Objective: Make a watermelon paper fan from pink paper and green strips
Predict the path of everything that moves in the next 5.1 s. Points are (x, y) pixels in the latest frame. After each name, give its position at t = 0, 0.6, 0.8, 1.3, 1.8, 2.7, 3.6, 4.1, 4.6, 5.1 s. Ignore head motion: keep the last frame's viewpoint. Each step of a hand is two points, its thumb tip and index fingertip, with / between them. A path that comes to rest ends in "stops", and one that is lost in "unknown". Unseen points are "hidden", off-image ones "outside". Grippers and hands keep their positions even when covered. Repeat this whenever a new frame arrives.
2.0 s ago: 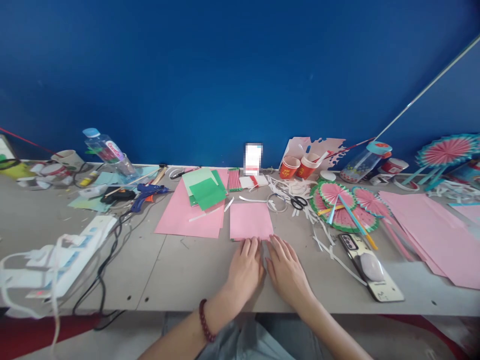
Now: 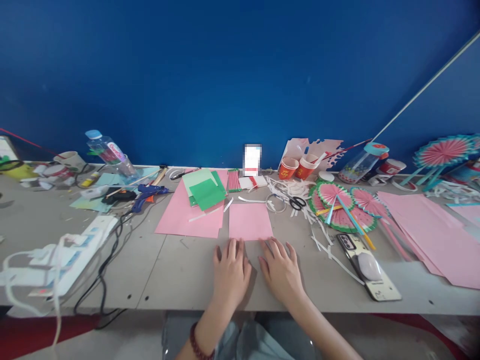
pink paper sheet with green edge strips: (250, 221) (249, 221) (250, 221) (247, 219) (248, 221) (261, 219) (250, 216) stops
left hand: (242, 257)/(244, 241) (237, 239)/(238, 243) (236, 240)/(237, 245) (242, 240)/(242, 240) (235, 232)/(241, 232) (243, 216)/(245, 211) (235, 231)/(240, 233) (253, 237)/(256, 236) (258, 231)/(261, 232) (255, 232)/(261, 232)
right hand: (265, 256)/(259, 242) (271, 246)/(263, 242) (266, 243)/(264, 242) (260, 238)/(260, 241) (260, 239)/(258, 242) (272, 193)/(269, 196) (274, 232)/(269, 233) stops

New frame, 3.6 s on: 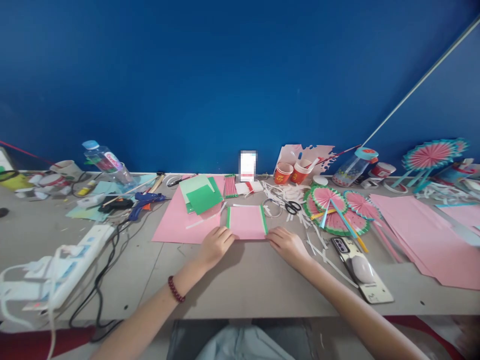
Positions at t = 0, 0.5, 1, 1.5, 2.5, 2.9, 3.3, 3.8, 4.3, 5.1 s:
left hand: (232, 237)/(237, 239) (250, 242)/(253, 242) (255, 237)/(258, 237) (252, 238)/(258, 237) (247, 238)/(250, 240) (246, 237)/(250, 239) (246, 237)/(250, 239) (249, 237)/(253, 240) (249, 238)/(252, 240) (236, 239)/(237, 243)
right hand: (270, 237)/(265, 239) (268, 238)/(266, 240) (269, 235)/(267, 239) (268, 235)/(267, 237) (269, 236)/(270, 239) (269, 235)/(269, 239) (269, 235)/(269, 239) (270, 236)/(270, 239) (270, 237)/(266, 237) (267, 250)/(260, 245)

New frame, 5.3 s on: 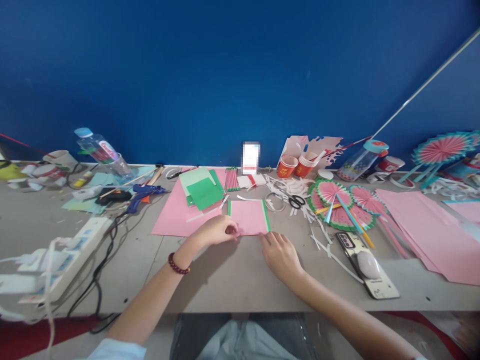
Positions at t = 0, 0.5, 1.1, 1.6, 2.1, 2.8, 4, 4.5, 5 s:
left hand: (234, 235)/(235, 239) (234, 233)/(233, 234) (234, 233)/(233, 234) (232, 232)/(231, 235) (230, 231)/(233, 234) (240, 252)/(244, 235) (245, 253)/(247, 235) (243, 252)/(244, 234) (236, 245)/(239, 237)
right hand: (268, 244)/(261, 237) (267, 244)/(260, 234) (268, 244)/(260, 234) (268, 244)/(261, 235) (267, 245)/(260, 234) (265, 248)/(259, 235) (259, 252)/(253, 234) (261, 252)/(258, 235) (265, 244)/(261, 235)

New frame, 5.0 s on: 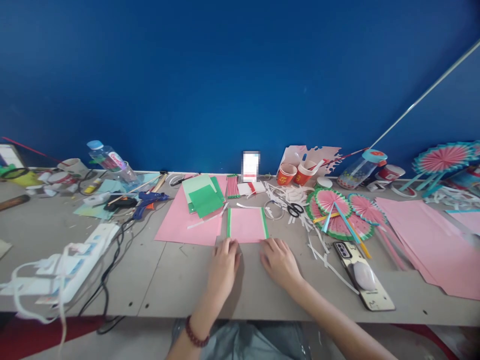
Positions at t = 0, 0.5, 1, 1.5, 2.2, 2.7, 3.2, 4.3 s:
pink paper sheet with green edge strips: (247, 224) (247, 224) (243, 226) (238, 226) (261, 254) (255, 260) (251, 217) (247, 226)
left hand: (236, 253)/(238, 244) (231, 241)/(235, 244) (227, 235)/(232, 238) (249, 260)/(247, 251) (233, 259)/(240, 256) (229, 253)/(238, 250) (229, 241)/(237, 240) (241, 240)/(246, 242)
right hand: (264, 252)/(260, 243) (265, 242)/(262, 243) (262, 242)/(260, 241) (256, 250)/(256, 244) (290, 248)/(286, 237) (284, 249)/(277, 250) (277, 239)/(269, 236) (269, 240)/(266, 244)

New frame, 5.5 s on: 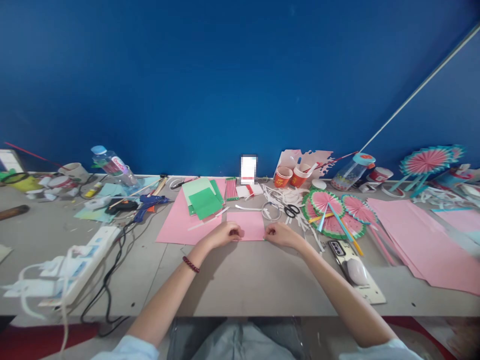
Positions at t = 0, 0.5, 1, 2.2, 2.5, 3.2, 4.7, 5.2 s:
left hand: (240, 239)/(240, 239) (240, 239)/(240, 239) (242, 239)/(238, 240) (229, 239)/(231, 242) (230, 239)/(230, 241) (230, 240)/(230, 241) (235, 260)/(242, 244) (242, 264)/(243, 242)
right hand: (267, 237)/(267, 239) (268, 238)/(267, 240) (268, 238)/(265, 236) (265, 249)/(259, 242) (265, 249)/(259, 242) (265, 249)/(259, 242) (261, 255)/(255, 242) (256, 255)/(254, 243)

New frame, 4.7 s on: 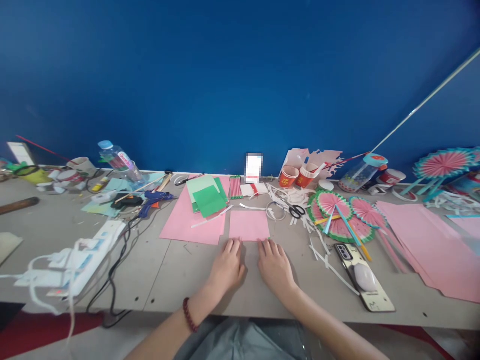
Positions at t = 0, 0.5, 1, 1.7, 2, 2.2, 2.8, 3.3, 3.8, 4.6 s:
pink paper sheet with green edge strips: (250, 225) (249, 225) (249, 226) (249, 225) (249, 225) (250, 226) (248, 224) (252, 225) (255, 234) (254, 227)
left hand: (237, 259)/(244, 243) (245, 264)/(246, 241) (247, 260)/(247, 241) (243, 258)/(243, 240) (241, 254)/(242, 240) (239, 245)/(240, 240) (251, 239)/(253, 241) (255, 245)/(253, 247) (245, 244)/(247, 251) (238, 233)/(238, 229)
right hand: (263, 256)/(258, 242) (259, 255)/(257, 242) (256, 257)/(254, 242) (257, 257)/(256, 242) (265, 252)/(259, 242) (270, 243)/(262, 239) (268, 240)/(264, 239) (271, 242)/(266, 243) (263, 256)/(256, 248) (279, 229)/(270, 227)

